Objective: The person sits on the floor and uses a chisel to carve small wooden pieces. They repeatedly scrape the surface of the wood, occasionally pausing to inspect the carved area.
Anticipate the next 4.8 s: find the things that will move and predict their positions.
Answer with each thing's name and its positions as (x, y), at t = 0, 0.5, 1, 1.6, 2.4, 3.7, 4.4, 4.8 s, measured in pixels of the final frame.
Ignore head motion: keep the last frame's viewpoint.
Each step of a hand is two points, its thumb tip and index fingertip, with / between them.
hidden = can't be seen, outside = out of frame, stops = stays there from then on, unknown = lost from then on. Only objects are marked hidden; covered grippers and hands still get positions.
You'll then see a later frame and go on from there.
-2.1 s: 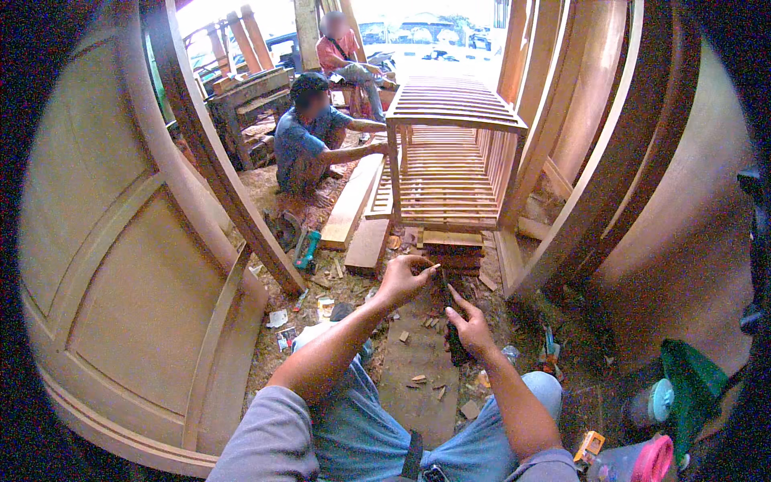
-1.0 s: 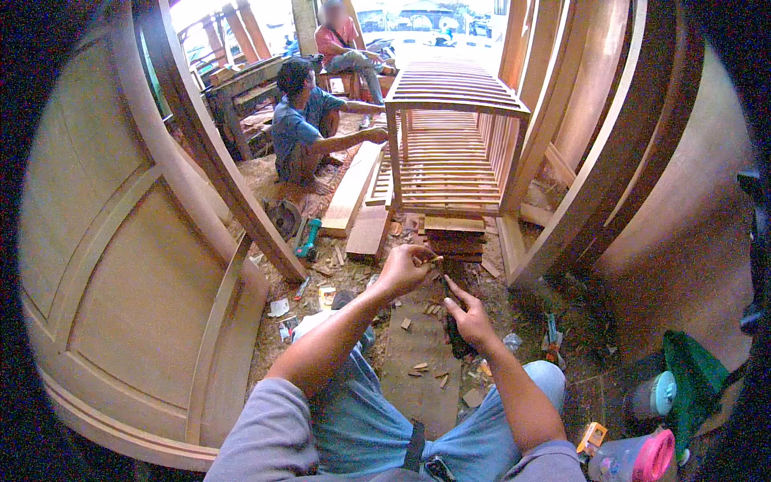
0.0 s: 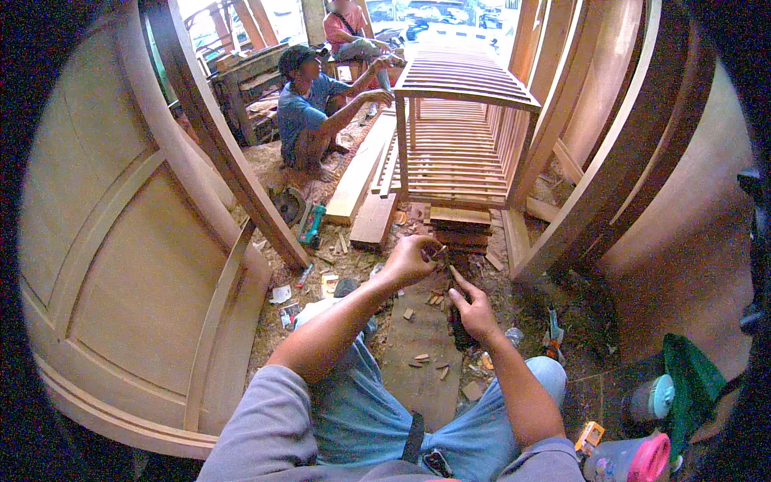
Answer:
chisel with worn wooden handle: (457, 299) (455, 300) (455, 297) (453, 301) (452, 301) (473, 294) (466, 291) (473, 290)
small wooden peg: (440, 251) (440, 252) (443, 251) (441, 254) (437, 252) (438, 245) (451, 246) (463, 242)
left hand: (438, 260)/(439, 248) (440, 258)/(439, 248) (441, 257)/(441, 250) (438, 258)/(435, 256) (434, 254)/(432, 247) (434, 254)/(438, 248) (443, 252)/(443, 248) (461, 247)/(460, 241)
right hand: (450, 292)/(451, 269) (451, 291)/(452, 266) (451, 291)/(451, 270) (448, 291)/(449, 274) (447, 293)/(446, 273) (471, 284)/(470, 273) (456, 287)/(456, 275) (471, 277)/(474, 263)

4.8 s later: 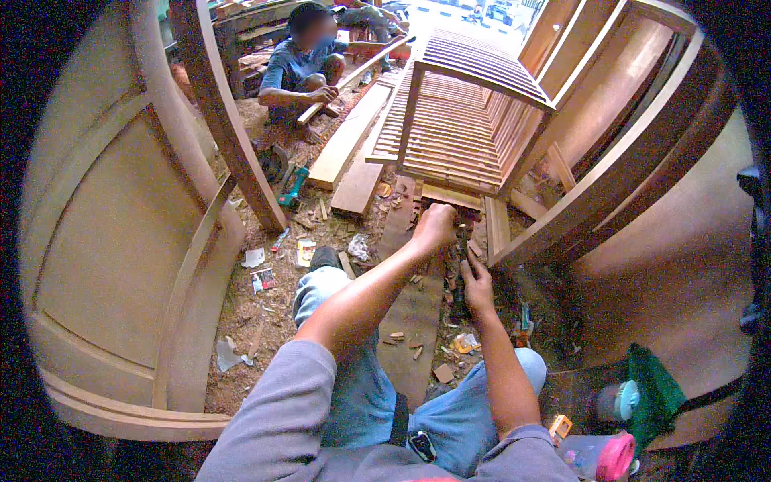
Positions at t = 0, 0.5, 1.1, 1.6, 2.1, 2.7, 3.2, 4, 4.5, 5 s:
chisel with worn wooden handle: (461, 275) (459, 277) (453, 279) (453, 279) (452, 278) (453, 277) (503, 274) (460, 274) (470, 268) (460, 271)
small wooden peg: (459, 225) (452, 228) (445, 234) (444, 234) (445, 233) (441, 231) (453, 244) (449, 229) (442, 212) (454, 212)
left hand: (456, 230)/(456, 224) (445, 230)/(447, 223) (438, 240)/(442, 231) (436, 240)/(441, 231) (444, 235)/(443, 228) (436, 232)/(437, 227) (448, 245)/(449, 236) (453, 237)/(442, 231) (446, 216)/(439, 213) (457, 214)/(454, 212)
right hand: (461, 261)/(465, 248) (456, 266)/(457, 251) (449, 272)/(450, 252) (449, 272)/(450, 253) (449, 269)/(448, 257) (452, 269)/(453, 249) (510, 253)/(510, 249) (472, 256)/(471, 250) (470, 261)/(474, 249) (456, 265)/(466, 234)

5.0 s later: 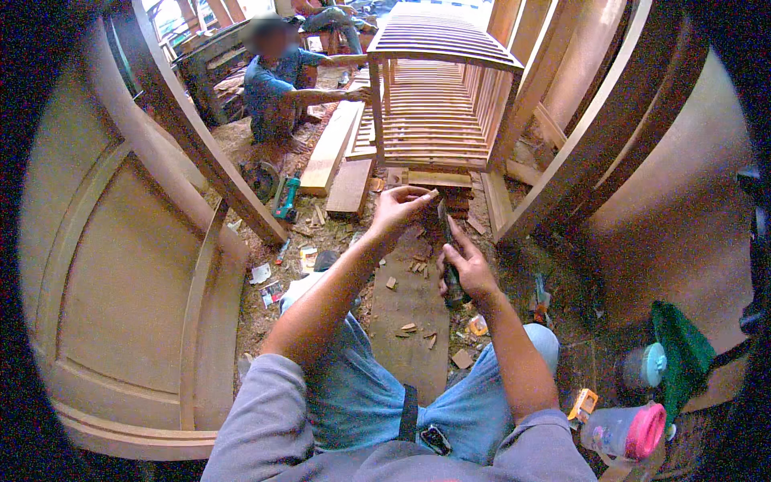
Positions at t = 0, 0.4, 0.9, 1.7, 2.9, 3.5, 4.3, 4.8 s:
chisel with worn wooden handle: (449, 253) (442, 256) (467, 248) (447, 255) (443, 251) (527, 232) (446, 248) (525, 236)
small wooden peg: (431, 194) (430, 199) (444, 207) (427, 201) (441, 193) (440, 193) (426, 199) (436, 219)
left hand: (433, 195)/(432, 194) (433, 200)/(430, 200) (445, 208)/(436, 206) (425, 201)/(424, 200) (443, 196)/(436, 196) (441, 196)/(437, 194) (428, 199)/(425, 197) (431, 217)/(429, 215)
right hand: (444, 247)/(450, 214) (436, 254)/(439, 220) (487, 220)/(499, 207) (442, 249)/(441, 223) (439, 238)/(445, 215) (537, 212)/(542, 203) (442, 247)/(440, 222) (538, 219)/(534, 217)

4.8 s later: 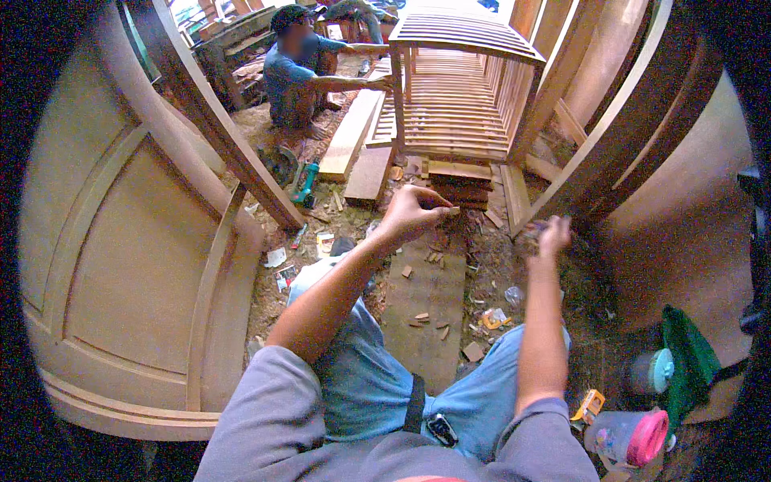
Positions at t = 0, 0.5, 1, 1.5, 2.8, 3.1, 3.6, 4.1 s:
chisel with worn wooden handle: (542, 233) (510, 230) (531, 223) (591, 332) (590, 360) (587, 355) (582, 350) (580, 355)
small wooden peg: (453, 211) (425, 181) (439, 176) (536, 271) hidden hidden hidden hidden
left hand: (448, 208)/(446, 206) (429, 188)/(423, 182) (440, 178)/(431, 176) (534, 275)/(533, 268) (534, 353)/(533, 352) stops
right hand: (556, 216)/(551, 214) (516, 231)/(503, 204) (525, 224)/(531, 199) (604, 320)/(595, 325) (609, 332)/(610, 332) (594, 329)/(599, 330) (598, 324)/(600, 323) (592, 324)/(599, 323)

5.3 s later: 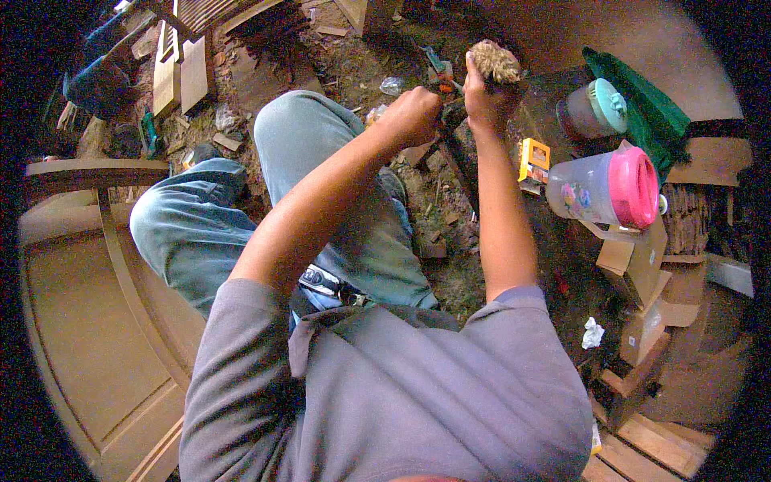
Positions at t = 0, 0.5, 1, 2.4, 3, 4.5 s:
chisel with worn wooden handle: (475, 94) (491, 102) (498, 100) (494, 40) (281, 14) outside
small wooden peg: (446, 102) hidden hidden (191, 34) (212, 11) outside
left hand: (431, 125)/(426, 120) (444, 124)/(440, 123) (446, 125)/(446, 118) (186, 38)/(190, 41) (208, 12)/(216, 17) outside
right hand: (466, 49)/(479, 51) (484, 73)/(493, 71) (492, 74)/(497, 69) (519, 24)/(497, 23) (272, 26)/(278, 2) outside

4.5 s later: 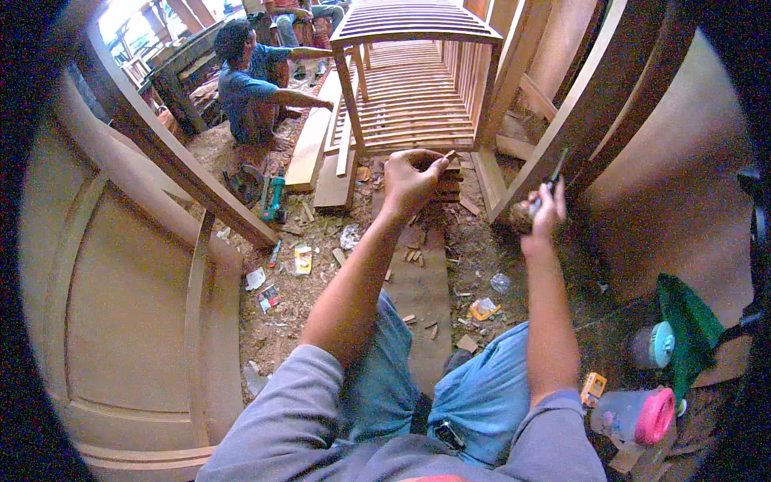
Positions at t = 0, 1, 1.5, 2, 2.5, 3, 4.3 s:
chisel with worn wooden handle: (545, 193) (456, 208) (513, 210) (456, 212) (518, 205) (453, 218) (534, 204)
small wooden peg: (448, 155) (430, 159) (436, 160) (427, 164) (445, 173) (425, 169) (459, 190)
left hand: (443, 163)/(439, 161) (425, 159)/(424, 159) (434, 162)/(429, 163) (426, 168)/(423, 163) (439, 177)/(437, 171) (423, 176)/(421, 169) (452, 202)/(459, 194)
right hand: (544, 184)/(547, 175) (451, 214)/(450, 187) (516, 188)/(521, 169) (452, 217)/(447, 198) (519, 189)/(521, 173) (450, 216)/(444, 196) (535, 189)/(542, 175)

